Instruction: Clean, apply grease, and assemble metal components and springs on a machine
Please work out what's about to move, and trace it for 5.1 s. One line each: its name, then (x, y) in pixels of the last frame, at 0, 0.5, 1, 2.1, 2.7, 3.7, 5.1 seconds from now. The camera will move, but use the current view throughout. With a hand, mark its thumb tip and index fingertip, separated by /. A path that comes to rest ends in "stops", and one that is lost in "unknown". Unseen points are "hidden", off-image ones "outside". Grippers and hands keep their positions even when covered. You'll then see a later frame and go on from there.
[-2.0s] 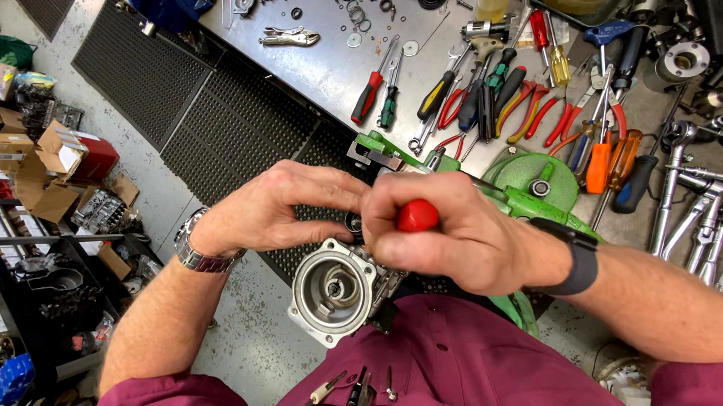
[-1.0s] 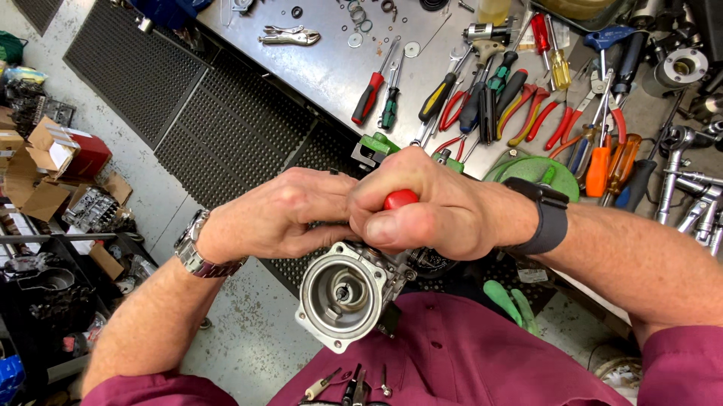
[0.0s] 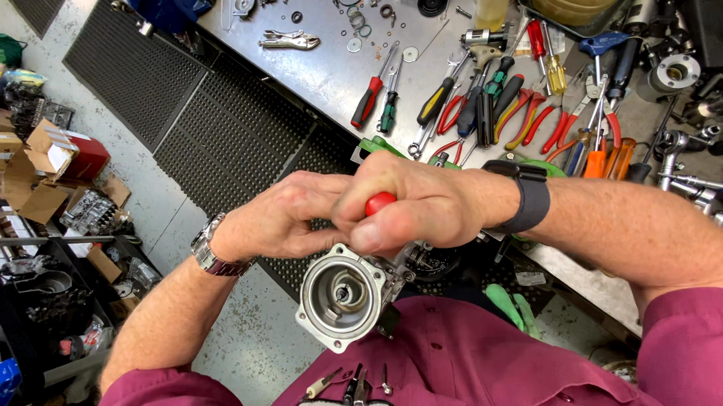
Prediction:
red-handled screwdriver: (381, 205) (390, 214) (636, 167) (504, 203) (497, 193) (450, 229) (373, 245)
left hand: (354, 243)/(361, 233) (358, 242)/(368, 231) (365, 246)/(392, 226) (363, 233)/(387, 220) (363, 234)/(387, 220) (359, 240)/(388, 225) (356, 244)/(362, 241)
right hand: (356, 242)/(398, 248) (371, 257)/(398, 252) (522, 273)/(525, 244) (515, 202)/(480, 233) (513, 182)/(477, 222) (422, 257)/(435, 259) (349, 286)/(386, 275)

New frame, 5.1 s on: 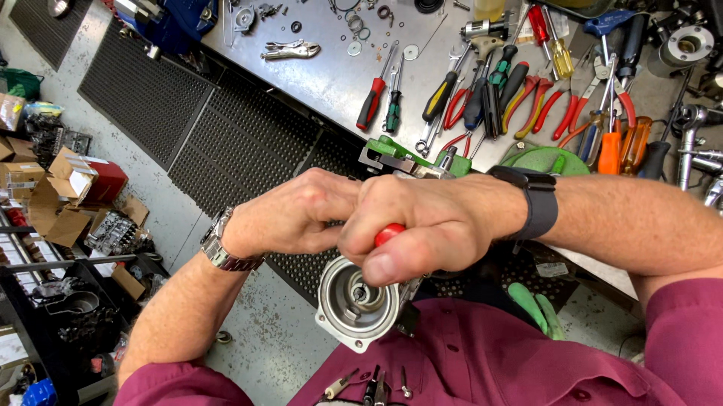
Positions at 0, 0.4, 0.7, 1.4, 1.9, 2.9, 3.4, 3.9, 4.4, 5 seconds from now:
red-handled screwdriver: (389, 236) (393, 230) (568, 148) (606, 99) (618, 129) stops
metal coil spring assembly: hidden hidden (389, 232) (378, 223) (399, 224) (426, 248) (423, 263) (425, 264) (426, 272) (426, 272)
left hand: (371, 239)/(377, 237) (377, 247)/(375, 237) (382, 243)/(413, 218) (376, 245)/(404, 221) (374, 239)/(400, 217) (361, 224)/(396, 222) (365, 227)/(391, 216) (372, 230)/(394, 213) (329, 169)/(336, 162) (295, 189)/(309, 191)
right hand: (368, 277)/(404, 267) (375, 275)/(408, 271) (598, 137)/(546, 195) (600, 116)/(601, 116) (442, 241)/(448, 223) (412, 241)/(420, 245) (415, 244)/(415, 266) (411, 246)/(411, 274) (402, 234)/(430, 251) (369, 376)/(352, 372)

